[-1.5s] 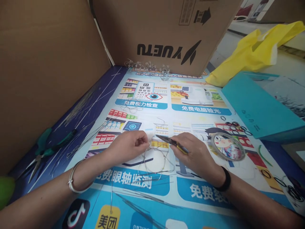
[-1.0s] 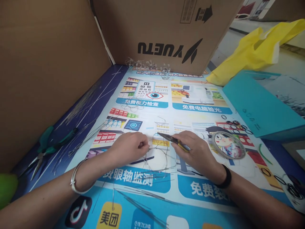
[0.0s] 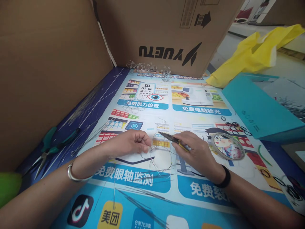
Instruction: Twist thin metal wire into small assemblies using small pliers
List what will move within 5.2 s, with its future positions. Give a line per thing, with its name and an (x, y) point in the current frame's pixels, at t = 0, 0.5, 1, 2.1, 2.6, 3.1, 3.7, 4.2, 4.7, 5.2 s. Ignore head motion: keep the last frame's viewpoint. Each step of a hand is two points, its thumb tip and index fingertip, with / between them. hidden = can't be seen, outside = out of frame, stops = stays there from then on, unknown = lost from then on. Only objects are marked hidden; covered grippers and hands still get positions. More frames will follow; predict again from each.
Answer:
thin wire assembly: (152, 155) (149, 154) (152, 153) (156, 156) (157, 151) (158, 150) stops
left hand: (150, 150)/(150, 148) (148, 147)/(145, 149) (146, 147)/(144, 150) (153, 146)/(154, 148) (152, 138)/(153, 147) (154, 142)/(153, 146) (156, 145)/(151, 149) (155, 138)/(156, 139) (155, 141)/(158, 143) (156, 141)/(156, 144)
right hand: (176, 143)/(173, 138) (175, 144)/(172, 138) (177, 141)/(176, 138) (168, 154)/(169, 160) (171, 149)/(173, 156) (171, 149)/(173, 156) (171, 150)/(172, 157) (171, 150)/(168, 154) stops

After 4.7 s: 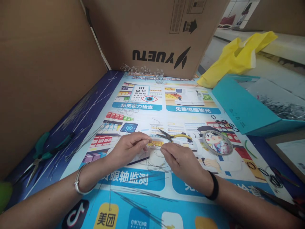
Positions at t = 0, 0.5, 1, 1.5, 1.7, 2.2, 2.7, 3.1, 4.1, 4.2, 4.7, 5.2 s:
yellow-handled pliers: (173, 137) (173, 137) (173, 137) (173, 137) (173, 137) (173, 137) (173, 137) (173, 137) (174, 138) (174, 138) (173, 143) (170, 143)
left hand: (149, 141)/(152, 143) (149, 141)/(150, 144) (153, 146)/(152, 146) (152, 152)/(154, 151) (152, 152)/(156, 152) (152, 153)/(153, 154) (155, 152)/(156, 151) (154, 153)/(153, 153) (146, 145)/(143, 144) stops
right hand: (164, 150)/(161, 154) (165, 149)/(162, 154) (164, 150)/(163, 155) (161, 152)/(157, 152) (161, 152)/(158, 153) (164, 153)/(162, 155) (163, 151)/(162, 157) (163, 153)/(161, 159) (175, 137)/(173, 134) (173, 141)/(172, 135) (173, 144)/(172, 143) (173, 140)/(173, 142)

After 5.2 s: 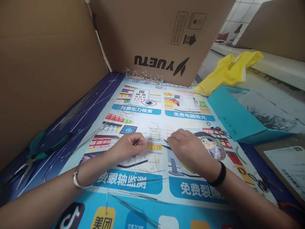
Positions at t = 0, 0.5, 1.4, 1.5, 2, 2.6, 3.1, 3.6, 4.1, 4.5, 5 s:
yellow-handled pliers: (170, 147) (180, 150) stops
right hand: (171, 144)/(171, 146) (157, 139)/(159, 142) (159, 145)/(155, 146) (158, 146)/(155, 147) (159, 145)/(154, 147) (158, 148)/(153, 151) (157, 153)/(152, 156) (154, 155)/(153, 157) (153, 155)/(154, 158) (152, 157)/(155, 161) (153, 155)/(156, 161)

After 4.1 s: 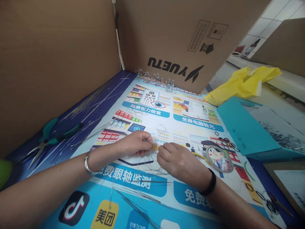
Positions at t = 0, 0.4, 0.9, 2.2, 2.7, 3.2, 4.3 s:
left hand: (151, 148)/(152, 148) (151, 148)/(151, 148) (150, 149)/(151, 149) (155, 146)/(152, 143) (157, 146)/(152, 145) (156, 142)/(151, 146) (158, 146)/(154, 146)
right hand: (161, 157)/(161, 160) (159, 158)/(162, 163) (160, 157)/(163, 163) (163, 152)/(163, 154) (165, 151)/(166, 152) (166, 149)/(168, 151) (163, 151)/(164, 153)

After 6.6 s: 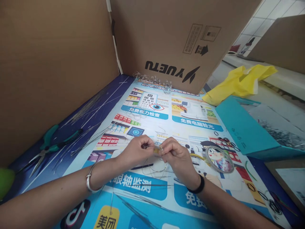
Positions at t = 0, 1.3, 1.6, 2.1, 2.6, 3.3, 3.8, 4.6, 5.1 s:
left hand: (152, 149)/(153, 151) (160, 148)/(161, 147) (156, 147)/(159, 148) (156, 148)/(157, 149) (157, 147)/(155, 149) (158, 146)/(156, 149) (155, 145)/(153, 149) (156, 147)/(154, 152) (155, 148)/(152, 153)
right hand: (162, 151)/(164, 156) (165, 150)/(167, 152) (163, 150)/(165, 152) (162, 151)/(165, 154) (162, 151)/(164, 154) (164, 150)/(165, 155) (168, 151)/(163, 158) (164, 156)/(163, 163) (163, 155)/(163, 162)

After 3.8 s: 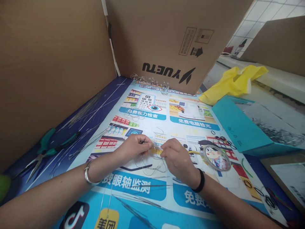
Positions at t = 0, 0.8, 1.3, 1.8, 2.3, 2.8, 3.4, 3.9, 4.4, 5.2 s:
yellow-handled pliers: (192, 153) (192, 153) (192, 153) (192, 153) (192, 153) hidden hidden hidden (185, 159) (183, 144)
thin wire assembly: (156, 155) (155, 156) (155, 157) (155, 157) (155, 158) (159, 158) (162, 160) (159, 159) (153, 155) (156, 150)
left hand: (154, 145)/(151, 150) (155, 148)/(152, 153) (154, 149)/(151, 154) (154, 151)/(152, 153) (155, 150)/(153, 153) (156, 154)/(156, 158) (157, 157)/(158, 161) (152, 154)/(153, 156) (151, 147)/(150, 150) (152, 142)/(150, 146)
right hand: (166, 152)/(162, 159) (162, 156)/(162, 163) (161, 155)/(162, 162) (159, 157)/(160, 161) (163, 157)/(162, 164) (168, 152)/(165, 153) (168, 152)/(164, 152) (171, 153)/(166, 152) (188, 161)/(180, 156) (175, 145)/(171, 144)

